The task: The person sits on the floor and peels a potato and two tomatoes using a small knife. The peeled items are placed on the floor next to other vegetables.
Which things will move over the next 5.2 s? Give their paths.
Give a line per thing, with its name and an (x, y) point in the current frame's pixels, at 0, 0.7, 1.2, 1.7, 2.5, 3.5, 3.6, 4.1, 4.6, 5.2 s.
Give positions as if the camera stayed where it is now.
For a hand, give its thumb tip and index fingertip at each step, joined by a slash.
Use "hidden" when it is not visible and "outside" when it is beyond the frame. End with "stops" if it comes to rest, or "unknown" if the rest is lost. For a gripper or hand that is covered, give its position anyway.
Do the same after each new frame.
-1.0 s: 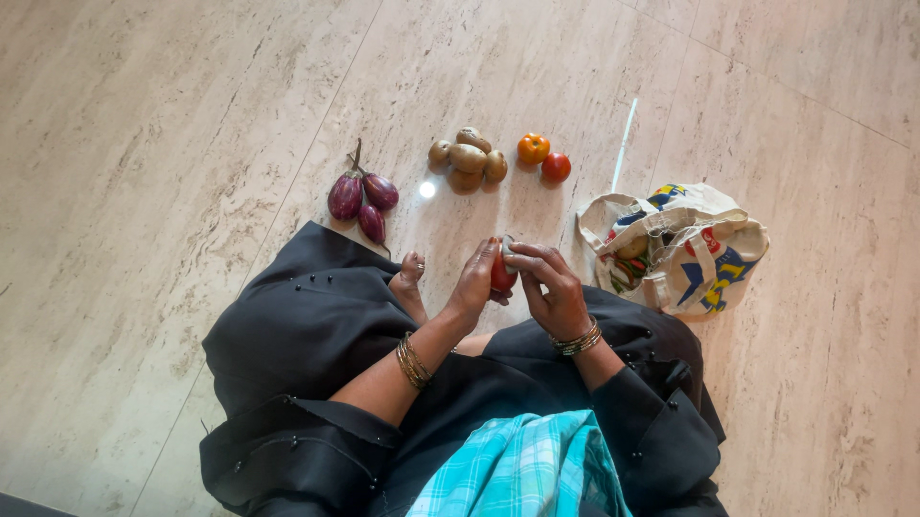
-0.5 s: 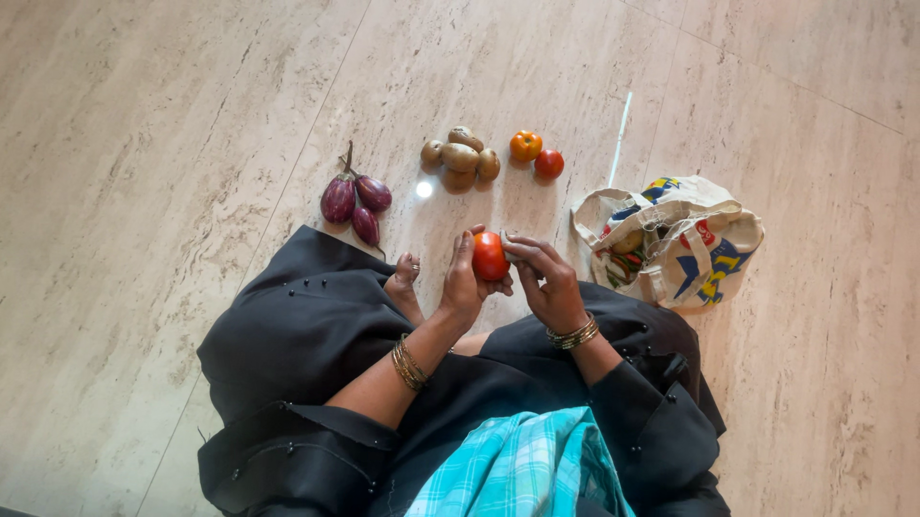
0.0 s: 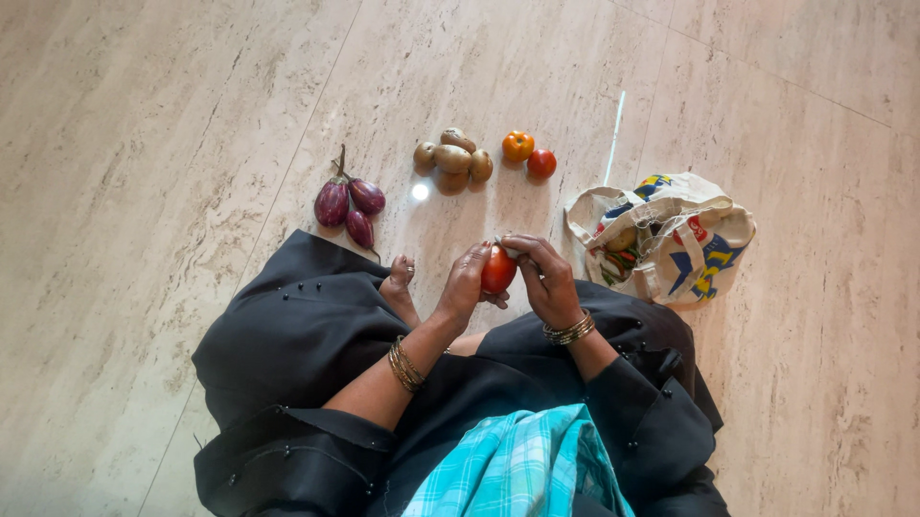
red and yellow-green tomato: (497, 269) (489, 264) (507, 265) (492, 268) (497, 264) (498, 263) (495, 266) (504, 265) (505, 275) (515, 283)
small grey cloth wad: (510, 250) (492, 242) (516, 248) (499, 258) (513, 250) (516, 248) (507, 256) (519, 243) (514, 250) (515, 259)
left hand: (482, 245)/(499, 248) (476, 244)/(489, 242) (503, 254)/(497, 246) (482, 249)/(488, 239) (511, 274)/(494, 237) (507, 269)/(488, 230) (508, 272)/(490, 233) (512, 268)/(495, 232) (512, 276)/(502, 251) (521, 291)/(508, 246)
right hand: (521, 256)/(507, 240) (509, 270)/(492, 254) (529, 253)/(516, 239) (511, 267)/(495, 248) (518, 258)/(505, 241) (522, 256)/(507, 240) (519, 263)/(502, 249) (526, 250)/(511, 233) (521, 256)/(505, 241) (526, 261)/(507, 254)

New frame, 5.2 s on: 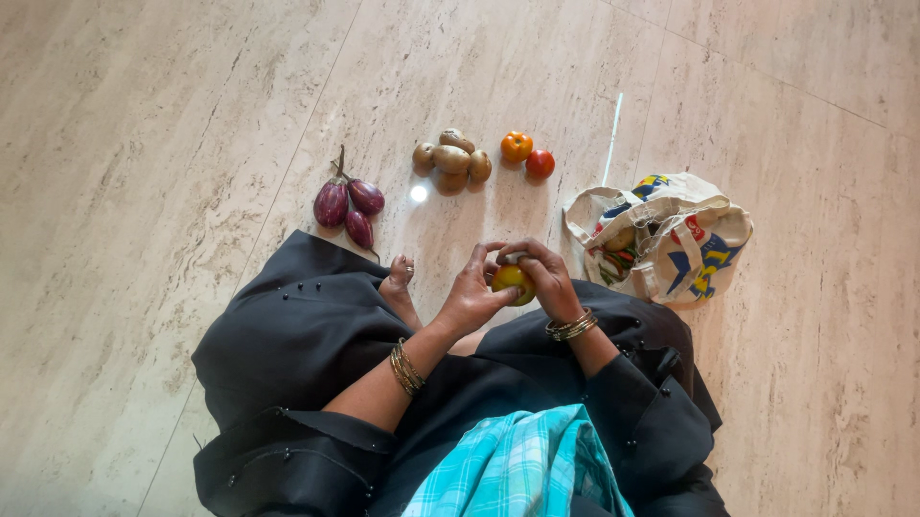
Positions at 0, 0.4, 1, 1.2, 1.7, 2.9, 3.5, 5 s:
red and yellow-green tomato: (513, 283) (495, 263) (490, 258) (501, 271) (505, 270) (495, 248) (502, 259) (545, 142)
small grey cloth wad: (513, 258) (512, 247) (515, 243) (514, 251) (517, 244) (519, 237) (523, 246) (564, 133)
left hand: (520, 291)/(506, 246) (503, 262)/(489, 236) (499, 257)/(488, 236) (509, 268)/(503, 249) (514, 271)/(503, 243) (502, 257)/(486, 231) (511, 275)/(492, 238) (520, 278)/(510, 251)
right hand: (525, 260)/(505, 254) (515, 257)/(507, 239) (514, 256)/(509, 234) (517, 257)/(506, 243) (524, 251)/(509, 239) (523, 246)/(510, 230) (503, 263)/(507, 236) (553, 122)/(560, 117)

